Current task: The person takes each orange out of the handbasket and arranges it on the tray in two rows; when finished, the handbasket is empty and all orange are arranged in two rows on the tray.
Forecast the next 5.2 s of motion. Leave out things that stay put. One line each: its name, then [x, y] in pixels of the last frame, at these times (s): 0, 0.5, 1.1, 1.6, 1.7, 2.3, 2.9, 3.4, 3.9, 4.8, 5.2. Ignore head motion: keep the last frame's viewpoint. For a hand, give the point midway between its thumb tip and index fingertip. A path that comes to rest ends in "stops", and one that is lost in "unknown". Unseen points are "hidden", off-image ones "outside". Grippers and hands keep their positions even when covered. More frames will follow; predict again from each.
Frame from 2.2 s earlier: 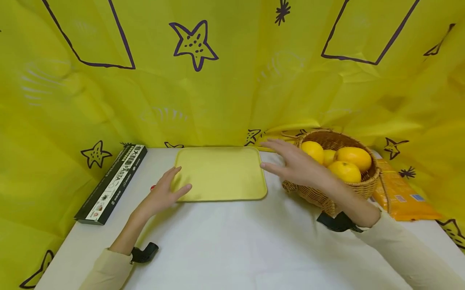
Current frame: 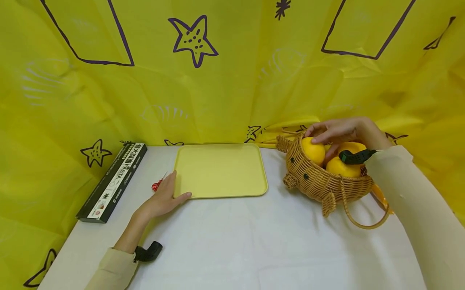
orange: [313, 151] [313, 151] [313, 151] [318, 137] [315, 131] [285, 115] [238, 125] [210, 138] [202, 140] [194, 146] [188, 146]
right hand: [313, 142] [315, 143] [315, 142] [324, 127] [323, 119] [291, 103] [247, 115] [214, 131] [204, 135] [193, 139] [189, 139]

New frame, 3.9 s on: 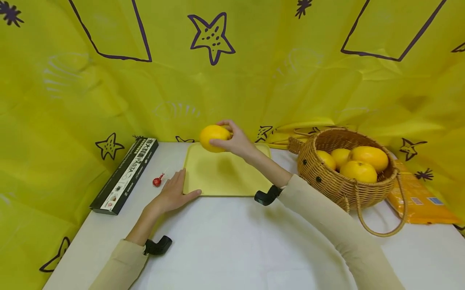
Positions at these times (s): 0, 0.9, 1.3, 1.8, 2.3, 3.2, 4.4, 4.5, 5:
orange: [215, 138] [207, 144] [201, 144] [196, 145] [192, 146] [192, 143] [196, 146] stops
right hand: [217, 133] [205, 137] [200, 137] [196, 137] [193, 135] [192, 135] [298, 173] [301, 172] [313, 168]

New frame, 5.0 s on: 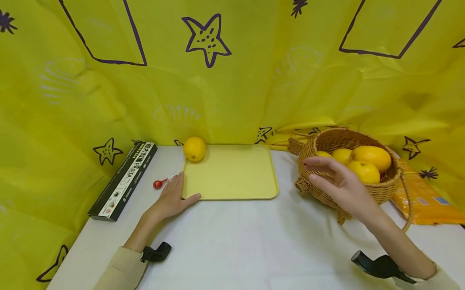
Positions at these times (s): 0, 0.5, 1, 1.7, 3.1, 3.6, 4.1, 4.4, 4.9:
orange: [363, 172] [363, 172] [363, 172] [363, 172] [361, 174] [361, 174] [362, 174] [360, 170] [356, 164]
right hand: [313, 170] [327, 172] [338, 163] [349, 159] [346, 169] [346, 173] [350, 174] [351, 170] [350, 160]

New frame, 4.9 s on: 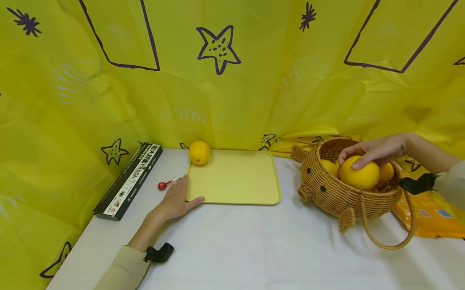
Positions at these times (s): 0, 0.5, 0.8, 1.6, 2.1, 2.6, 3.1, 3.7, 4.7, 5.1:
orange: [359, 172] [339, 138] [327, 138] [287, 174] [270, 177] [256, 175] [243, 166] [231, 156] [226, 146] [222, 149]
right hand: [353, 168] [340, 128] [330, 129] [288, 166] [268, 170] [254, 168] [240, 159] [227, 147] [223, 137] [219, 140]

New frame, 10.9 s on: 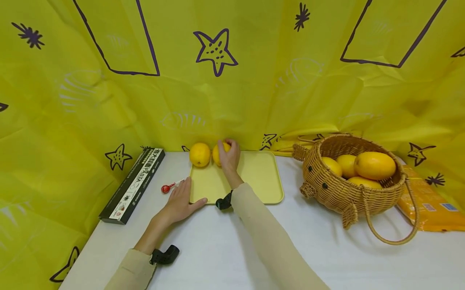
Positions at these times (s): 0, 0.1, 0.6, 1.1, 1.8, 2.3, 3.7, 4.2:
right hand: [225, 142] [226, 141] [241, 122] [291, 169] [333, 152] [349, 138] [351, 155] [351, 160]

